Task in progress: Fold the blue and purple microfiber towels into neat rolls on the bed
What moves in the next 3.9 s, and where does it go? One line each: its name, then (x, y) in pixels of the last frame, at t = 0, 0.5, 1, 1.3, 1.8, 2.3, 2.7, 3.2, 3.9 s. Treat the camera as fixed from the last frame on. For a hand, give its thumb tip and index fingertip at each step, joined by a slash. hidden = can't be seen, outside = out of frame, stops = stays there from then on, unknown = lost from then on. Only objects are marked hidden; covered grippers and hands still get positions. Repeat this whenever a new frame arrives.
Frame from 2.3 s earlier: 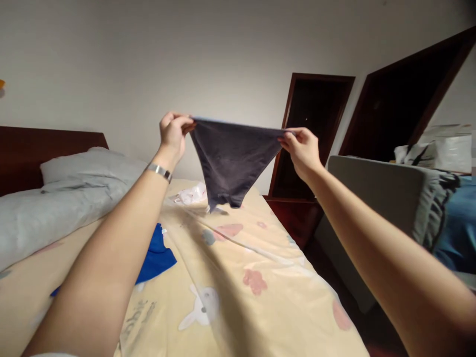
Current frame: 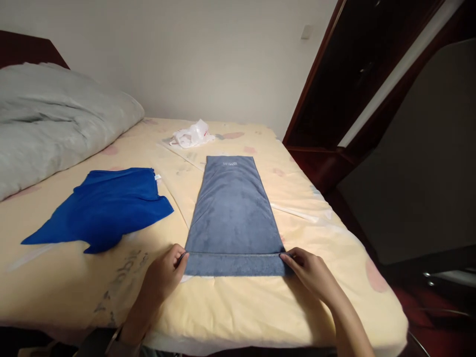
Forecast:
left hand: (186, 254)/(184, 259) (182, 253)/(181, 260) (185, 248)/(177, 259) (185, 262)/(175, 271) (178, 279)/(190, 267) (186, 250)/(183, 255) (182, 246)/(183, 244) (181, 248)/(180, 246) (180, 260)/(193, 250)
right hand: (282, 253)/(283, 263) (285, 250)/(284, 252) (282, 246)/(282, 244) (282, 256)/(285, 259) (282, 287)/(273, 270) (284, 246)/(281, 240) (286, 248)/(282, 240) (286, 253)/(284, 247) (280, 262)/(270, 250)

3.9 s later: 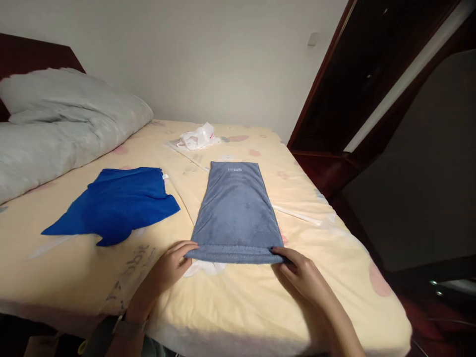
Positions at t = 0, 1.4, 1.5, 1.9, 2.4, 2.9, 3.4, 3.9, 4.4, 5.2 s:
gray-blue towel with white lettering: (236, 211) (237, 212) (238, 212) (238, 217) (237, 218) (236, 209) (237, 217) (237, 215) (238, 228) (237, 215)
left hand: (187, 256)/(199, 247) (194, 241)/(187, 250) (194, 240)/(187, 249) (191, 252)/(180, 263) (186, 263)/(197, 250) (195, 241)/(194, 243) (189, 241)/(186, 251) (196, 241)/(187, 246) (181, 249)/(179, 258) (191, 242)/(194, 246)
right hand: (283, 262)/(273, 250) (284, 242)/(284, 244) (283, 242)/(283, 242) (286, 251)/(287, 250) (288, 272)/(277, 254) (287, 242)/(284, 236) (290, 248)/(284, 247) (283, 240)/(285, 238) (294, 250)/(293, 251) (289, 243)/(283, 239)

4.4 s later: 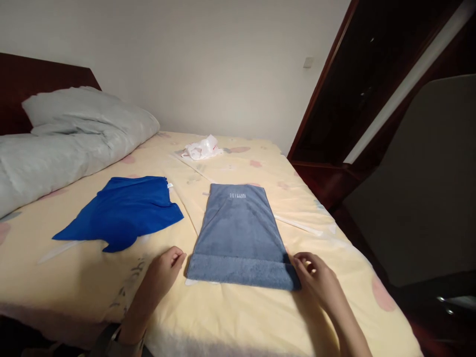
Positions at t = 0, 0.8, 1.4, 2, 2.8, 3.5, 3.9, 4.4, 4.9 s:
gray-blue towel with white lettering: (240, 236) (239, 224) (240, 221) (239, 218) (241, 235) (241, 225) (242, 233) (241, 235) (243, 247)
left hand: (184, 256)/(182, 265) (195, 250)/(197, 253) (201, 236)/(191, 249) (205, 232)/(195, 235) (186, 276)/(202, 254) (200, 244)/(200, 242) (200, 242)/(192, 255) (202, 246)/(195, 240) (177, 277)/(199, 258)
right hand: (295, 260)/(294, 261) (290, 252)/(285, 248) (287, 242)/(282, 245) (280, 234)/(280, 237) (291, 258)/(289, 258) (284, 249)/(284, 244) (289, 249)/(286, 254) (286, 243)/(287, 244) (299, 278)/(291, 264)

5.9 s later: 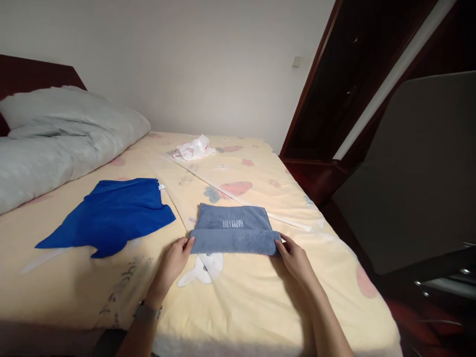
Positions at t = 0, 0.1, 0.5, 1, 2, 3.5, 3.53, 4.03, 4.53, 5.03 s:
gray-blue towel with white lettering: (234, 231) (234, 235) (234, 241) (234, 233) (235, 231) (283, 202) stops
bright blue microfiber towel: (118, 214) (118, 214) (118, 214) (118, 214) (118, 214) (118, 214) (118, 214) (118, 214) (124, 212) (191, 272)
left hand: (193, 240)/(187, 253) (190, 240)/(185, 253) (180, 256)/(187, 246) (191, 241)/(193, 233) (199, 225)/(200, 225) (259, 197)/(257, 190) (258, 198)/(257, 191) (171, 229)/(173, 225) (118, 241)/(120, 238) (227, 284)/(234, 278)
right hand: (277, 240)/(277, 234) (279, 241)/(277, 234) (284, 262)/(278, 243) (277, 240)/(274, 231) (277, 230)/(272, 223) (317, 199)/(311, 197) (316, 200)/(310, 198) (376, 243)/(372, 227) unknown

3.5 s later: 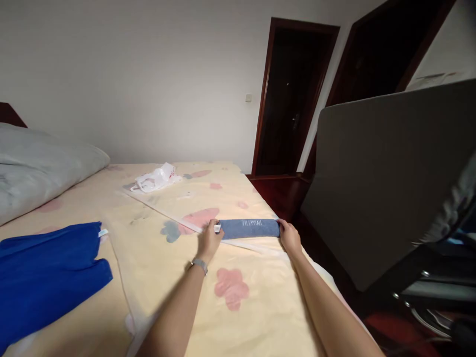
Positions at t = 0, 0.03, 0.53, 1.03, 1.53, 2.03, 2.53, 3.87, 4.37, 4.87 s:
bright blue microfiber towel: (45, 278) (45, 278) (45, 278) (52, 275) (143, 355) outside outside outside (195, 353) (179, 324)
left hand: (223, 226)/(220, 219) (223, 227)/(221, 219) (94, 301)/(102, 292) outside/(0, 340) outside outside outside outside unknown
right hand: (282, 219)/(276, 217) (281, 220)/(276, 218) (338, 269)/(331, 248) unknown

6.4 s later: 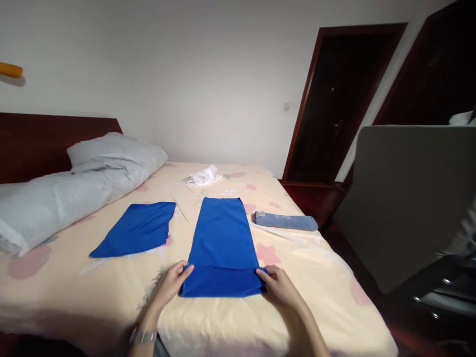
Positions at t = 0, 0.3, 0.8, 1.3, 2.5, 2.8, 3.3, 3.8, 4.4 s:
left hand: (195, 264)/(190, 273) (193, 267)/(190, 277) (191, 286)/(184, 297) (191, 290)/(185, 295) (191, 286)/(184, 293) (190, 285)/(185, 289) (190, 285)/(190, 280) (186, 297)/(187, 293) (190, 296)/(191, 297)
right hand: (257, 266)/(269, 282) (257, 267)/(266, 281) (263, 291)/(280, 306) (260, 282)/(273, 297) (263, 280)/(268, 293) (265, 280)/(271, 291) (262, 275)/(265, 285) (264, 284)/(268, 289) (263, 287)/(262, 291)

